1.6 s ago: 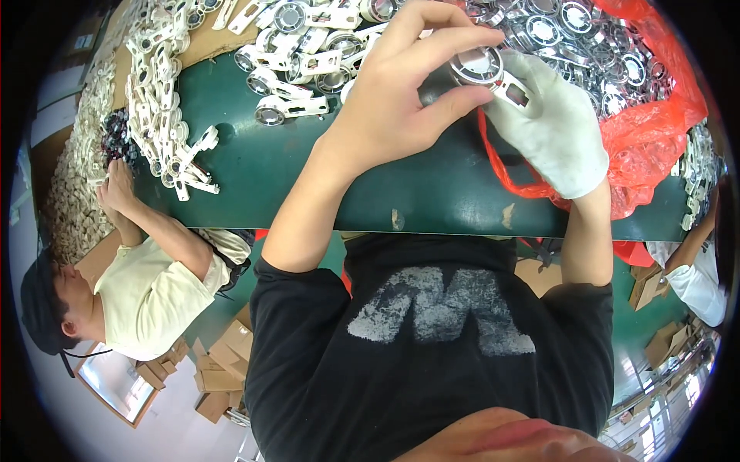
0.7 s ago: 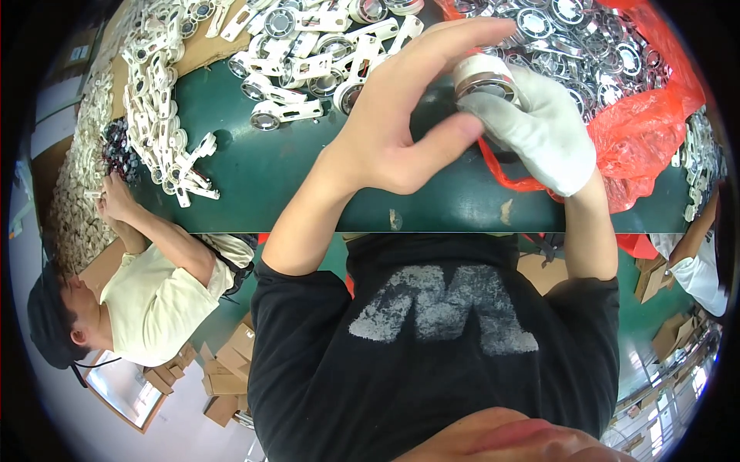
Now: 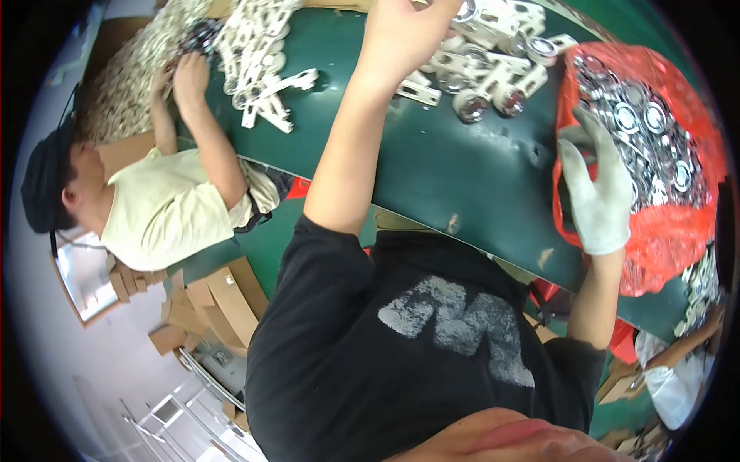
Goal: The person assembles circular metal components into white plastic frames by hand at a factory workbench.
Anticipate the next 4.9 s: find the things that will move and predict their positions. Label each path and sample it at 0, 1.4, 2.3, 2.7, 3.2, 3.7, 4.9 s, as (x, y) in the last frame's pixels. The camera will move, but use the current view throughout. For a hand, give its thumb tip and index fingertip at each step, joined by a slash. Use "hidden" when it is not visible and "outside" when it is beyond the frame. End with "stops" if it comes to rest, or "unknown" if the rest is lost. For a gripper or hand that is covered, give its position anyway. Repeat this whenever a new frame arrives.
white plastic frame: hidden (689, 181) (584, 142) (590, 157) (572, 147) (404, 5) hidden
round chrome cover: hidden hidden (577, 124) (577, 142) (566, 157) (400, 6) hidden
left hand: outside (603, 192)/(634, 193) (558, 136)/(584, 122) (559, 152)/(585, 132) (575, 162)/(592, 144) outside (633, 119)/(661, 108)

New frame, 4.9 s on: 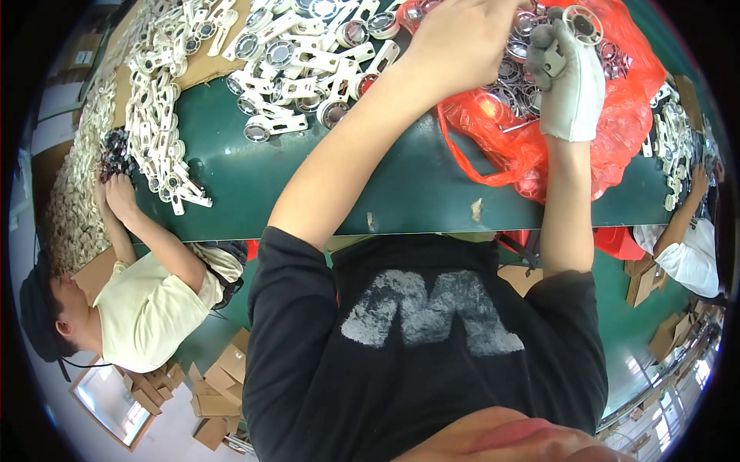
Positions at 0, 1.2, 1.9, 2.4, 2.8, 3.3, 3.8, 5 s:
white plastic frame: (571, 38) (455, 104) (447, 114) (436, 94) (406, 89) hidden hidden hidden
round chrome cover: hidden (429, 99) (431, 122) (429, 104) (380, 80) hidden hidden hidden
white plastic frame: hidden hidden hidden hidden hidden hidden (207, 117) (497, 38)
left hand: (497, 33)/(520, 4) (451, 129)/(433, 73) (446, 143)/(440, 88) (437, 104)/(451, 76) (380, 68)/(377, 58) (186, 121)/(171, 132) (202, 119)/(186, 104) (425, 24)/(427, 17)
right hand: (565, 26)/(546, 14) (475, 121)/(448, 127) (439, 138)/(433, 143) (419, 118)/(445, 118) (418, 114)/(420, 91) (466, 84)/(458, 67) (426, 114)/(418, 74) (490, 49)/(502, 27)

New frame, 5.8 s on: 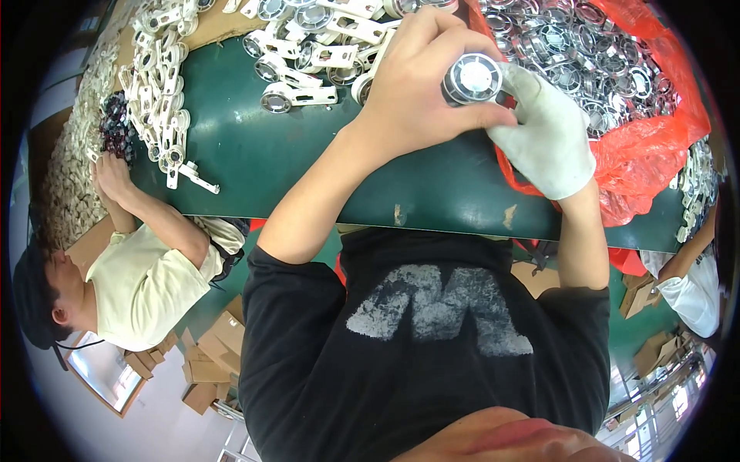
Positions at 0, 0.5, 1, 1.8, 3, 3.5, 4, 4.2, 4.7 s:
white plastic frame: (497, 90) (499, 90) (500, 88) (492, 104) hidden hidden hidden hidden hidden
round chrome cover: (474, 77) (478, 72) (476, 72) (488, 116) hidden hidden hidden hidden hidden
white plastic frame: hidden hidden hidden hidden (183, 168) (565, 32) (597, 37) (538, 60) (508, 84)
round chrome cover: hidden hidden hidden hidden hidden hidden hidden (526, 45) (488, 67)
left hand: (486, 95)/(495, 48) (500, 106)/(495, 45) (488, 107)/(491, 44) (509, 143)/(523, 80) (203, 148)/(182, 151) (512, 9)/outside outside (488, 36)/(525, 33) (490, 95)/(489, 43)
right hand: (487, 111)/(487, 68) (486, 102)/(487, 59) (486, 98)/(491, 52) (469, 125)/(464, 97) (485, 99)/(479, 72) (548, 41)/(551, 26) (579, 40)/(583, 31) (527, 62)/(533, 50) (497, 90)/(507, 58)

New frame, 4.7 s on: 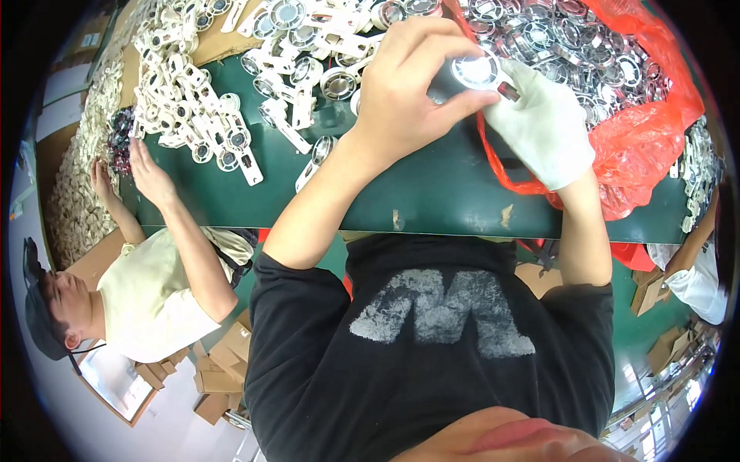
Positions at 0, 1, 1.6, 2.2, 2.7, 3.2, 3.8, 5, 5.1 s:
white plastic frame: (497, 84) (496, 100) (504, 85) (495, 90) (489, 91) (472, 69) hidden hidden hidden
round chrome cover: (475, 69) (464, 82) (480, 68) (472, 76) (486, 102) (468, 77) hidden hidden hidden
white plastic frame: hidden hidden hidden hidden hidden hidden (233, 133) (598, 36) (555, 50)
round chrome cover: hidden hidden hidden hidden hidden hidden hidden outside (516, 14)
left hand: (480, 96)/(473, 45) (498, 80)/(486, 56) (487, 104)/(473, 54) (487, 101)/(477, 52) (491, 136)/(511, 68) (473, 71)/(477, 44) (253, 129)/(231, 123) outside (513, 13)/(495, 0)
right hand: (487, 91)/(496, 59) (473, 111)/(479, 105) (484, 96)/(485, 73) (495, 112)/(485, 86) (465, 117)/(455, 108) (462, 90)/(468, 90) (478, 89)/(478, 61) (575, 36)/(576, 41) (544, 57)/(545, 56)

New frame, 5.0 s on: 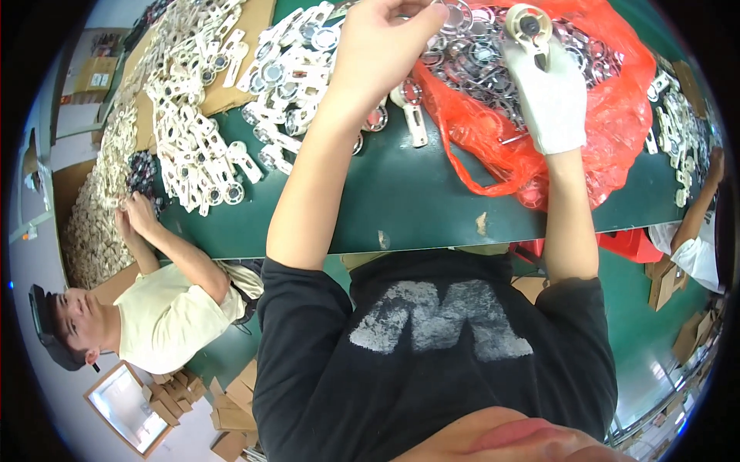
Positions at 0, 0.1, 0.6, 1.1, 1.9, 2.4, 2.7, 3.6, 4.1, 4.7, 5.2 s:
white plastic frame: (532, 35) (497, 62) (459, 118) (452, 130) (454, 143) (452, 139) (453, 136) (428, 115) hidden hidden hidden
round chrome cover: (453, 17) (445, 41) (432, 108) (429, 120) (441, 139) (435, 130) (435, 128) (425, 125) hidden hidden hidden
white plastic frame: hidden hidden hidden hidden hidden hidden hidden hidden hidden (238, 138) (537, 27)
left hand: (439, 10)/(442, 13) (439, 42)/(429, 33) (425, 115)/(440, 81) (439, 151)/(413, 68) (443, 160)/(449, 108) (436, 151)/(439, 100) (433, 154)/(436, 94) (426, 123)/(438, 100) (248, 164)/(221, 167) (245, 136)/(227, 127) (422, 38)/(418, 20)
right hand: (508, 43)/(516, 47) (485, 72)/(491, 70) (439, 130)/(452, 120) (444, 147)/(444, 130) (444, 155)/(440, 141) (449, 155)/(439, 138) (449, 149)/(442, 131) (411, 139)/(420, 122) (439, 110)/(430, 82) (441, 104)/(431, 84) (513, 38)/(511, 38)

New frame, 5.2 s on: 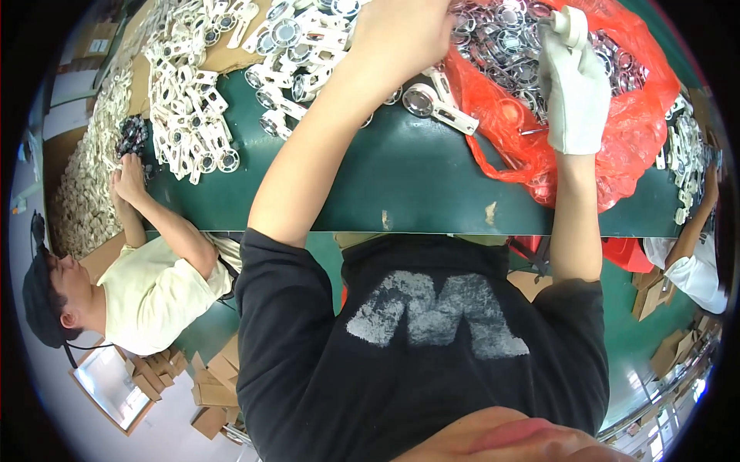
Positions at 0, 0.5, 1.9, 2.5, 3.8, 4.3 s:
white plastic frame: (570, 28) (534, 36) (462, 113) (462, 113) hidden hidden
round chrome cover: hidden (453, 8) (436, 98) (441, 105) hidden hidden
left hand: (449, 18)/outside outside (448, 114)/(456, 68) (436, 131)/(458, 77) (236, 76)/(227, 76) (225, 162)/(204, 158)
right hand: (546, 33)/(541, 33) (523, 40)/(525, 24) (452, 121)/(456, 94) (446, 122)/(450, 97) (464, 88)/(459, 60) (452, 99)/(449, 69)

